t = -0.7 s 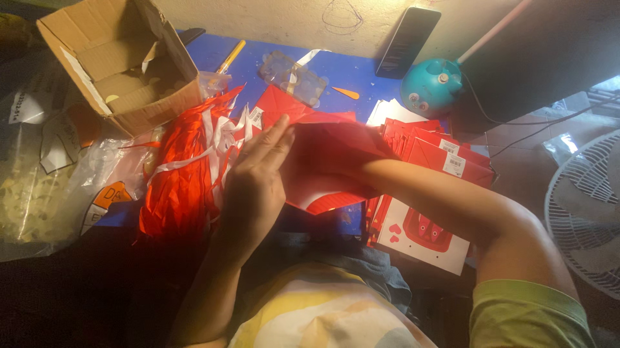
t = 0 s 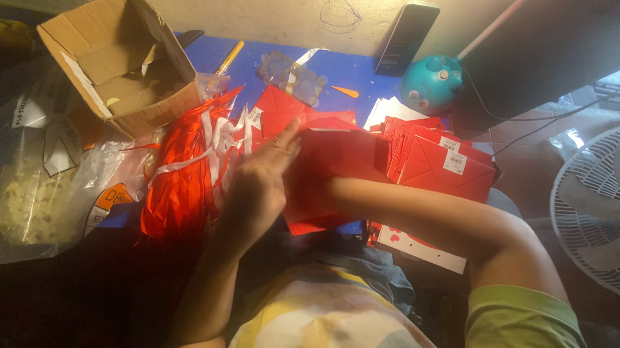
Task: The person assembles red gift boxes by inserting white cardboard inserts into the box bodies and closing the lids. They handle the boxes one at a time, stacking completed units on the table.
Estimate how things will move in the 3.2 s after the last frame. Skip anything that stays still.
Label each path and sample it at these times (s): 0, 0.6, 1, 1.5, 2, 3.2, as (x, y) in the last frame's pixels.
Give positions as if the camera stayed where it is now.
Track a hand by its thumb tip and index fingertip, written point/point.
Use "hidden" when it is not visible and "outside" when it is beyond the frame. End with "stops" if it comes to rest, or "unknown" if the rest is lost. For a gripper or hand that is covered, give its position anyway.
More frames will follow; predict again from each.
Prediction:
red paper gift bag: (334, 174) (323, 141) (310, 144) (312, 152) (309, 151) (305, 183)
left hand: (276, 175)/(300, 138) (279, 145)/(270, 106) (270, 199)/(223, 130) (290, 183)/(246, 119) (280, 175)/(273, 141) (245, 182)/(261, 164)
right hand: (292, 198)/(285, 195) (365, 157)/(399, 79) (342, 163)/(357, 103) (340, 166)/(337, 137) (335, 166)/(334, 136) (365, 175)/(345, 145)

